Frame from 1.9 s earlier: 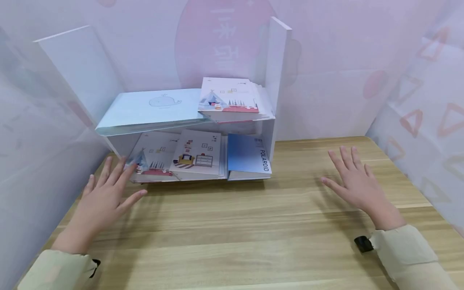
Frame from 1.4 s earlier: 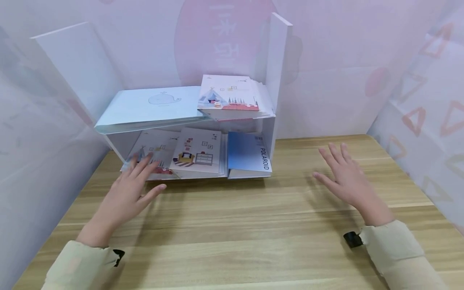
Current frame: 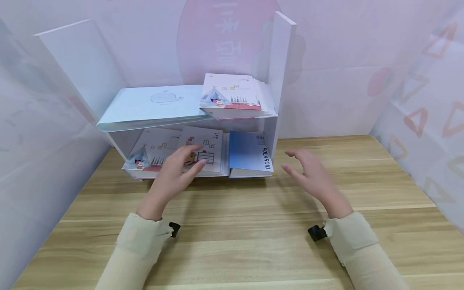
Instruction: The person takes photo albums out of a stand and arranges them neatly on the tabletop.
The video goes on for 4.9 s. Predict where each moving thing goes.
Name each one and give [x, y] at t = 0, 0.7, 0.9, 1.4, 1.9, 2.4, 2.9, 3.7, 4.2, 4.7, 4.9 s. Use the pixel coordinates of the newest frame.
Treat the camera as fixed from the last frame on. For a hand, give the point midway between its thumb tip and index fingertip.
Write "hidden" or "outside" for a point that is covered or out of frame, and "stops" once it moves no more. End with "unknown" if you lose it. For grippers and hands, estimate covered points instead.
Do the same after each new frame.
left hand: [198, 154] [220, 157] [224, 159] [225, 160] [226, 160] [227, 162] [226, 164] [227, 172] [227, 167] stops
right hand: [278, 158] [265, 163] [263, 163] [261, 166] [259, 165] [260, 165] [261, 169] [264, 168] stops

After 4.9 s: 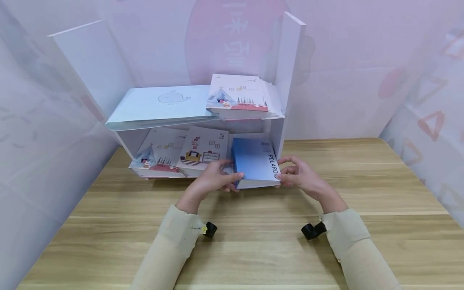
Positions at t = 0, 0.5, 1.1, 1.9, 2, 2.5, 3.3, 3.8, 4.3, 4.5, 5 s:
blue Polaroid photo album: [255, 161] [255, 163] [256, 164] [257, 159] [258, 159] [258, 156] [258, 153] [253, 155] [243, 159] [239, 160] [231, 164]
left hand: [233, 167] [232, 168] [232, 169] [232, 166] [231, 165] [231, 163] [229, 161] [224, 164] [215, 167] [211, 169] [203, 171]
right hand: [271, 169] [271, 170] [273, 171] [274, 164] [274, 164] [273, 161] [274, 158] [270, 159] [260, 163] [256, 165] [247, 168]

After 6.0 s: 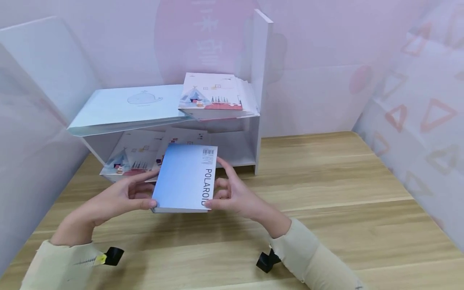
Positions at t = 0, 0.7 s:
blue Polaroid photo album: [186, 177] [156, 187]
left hand: [153, 184] [121, 194]
right hand: [205, 178] [180, 186]

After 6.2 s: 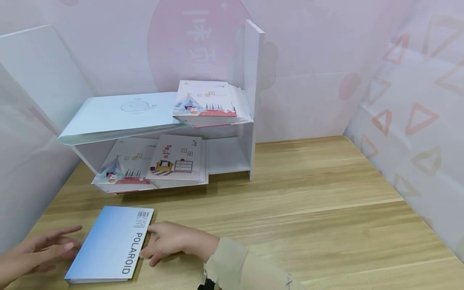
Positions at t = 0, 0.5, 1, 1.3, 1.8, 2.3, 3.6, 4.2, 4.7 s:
left hand: [73, 233] [74, 212] [74, 191] [90, 184] [119, 169] [131, 161] [143, 169] [144, 171] [147, 173]
right hand: [138, 239] [138, 227] [158, 197] [176, 180] [195, 166] [205, 165] [200, 174] stops

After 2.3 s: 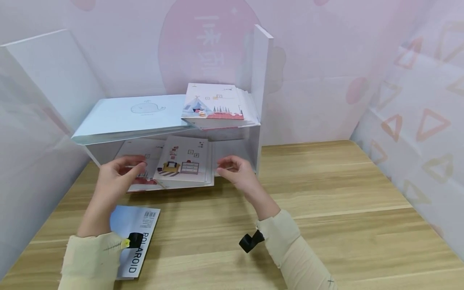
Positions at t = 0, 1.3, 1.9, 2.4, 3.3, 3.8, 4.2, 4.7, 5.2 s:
white album with yellow armchair drawing: [183, 160] [183, 160] [184, 161] [187, 163] [191, 163] [192, 165] [196, 166] [196, 165] [196, 162]
left hand: [139, 162] [150, 169] [152, 171] [154, 173] [160, 176] [162, 175] stops
right hand: [212, 167] [206, 175] [204, 177] [206, 175] [210, 175] [211, 175] [215, 175] [215, 174] [216, 169]

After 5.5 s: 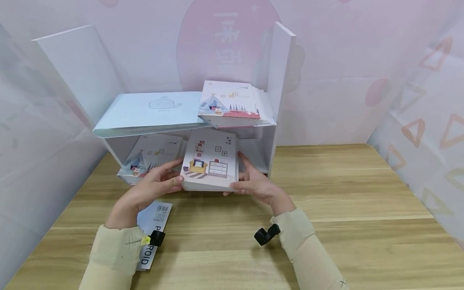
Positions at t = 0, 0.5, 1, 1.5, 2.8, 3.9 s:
white album with yellow armchair drawing: [210, 159] [213, 159] [209, 162] [211, 163] [204, 179] [198, 200]
left hand: [178, 168] [181, 169] [177, 172] [178, 175] [168, 193] [164, 213]
right hand: [230, 167] [234, 166] [229, 169] [232, 170] [227, 186] [222, 207]

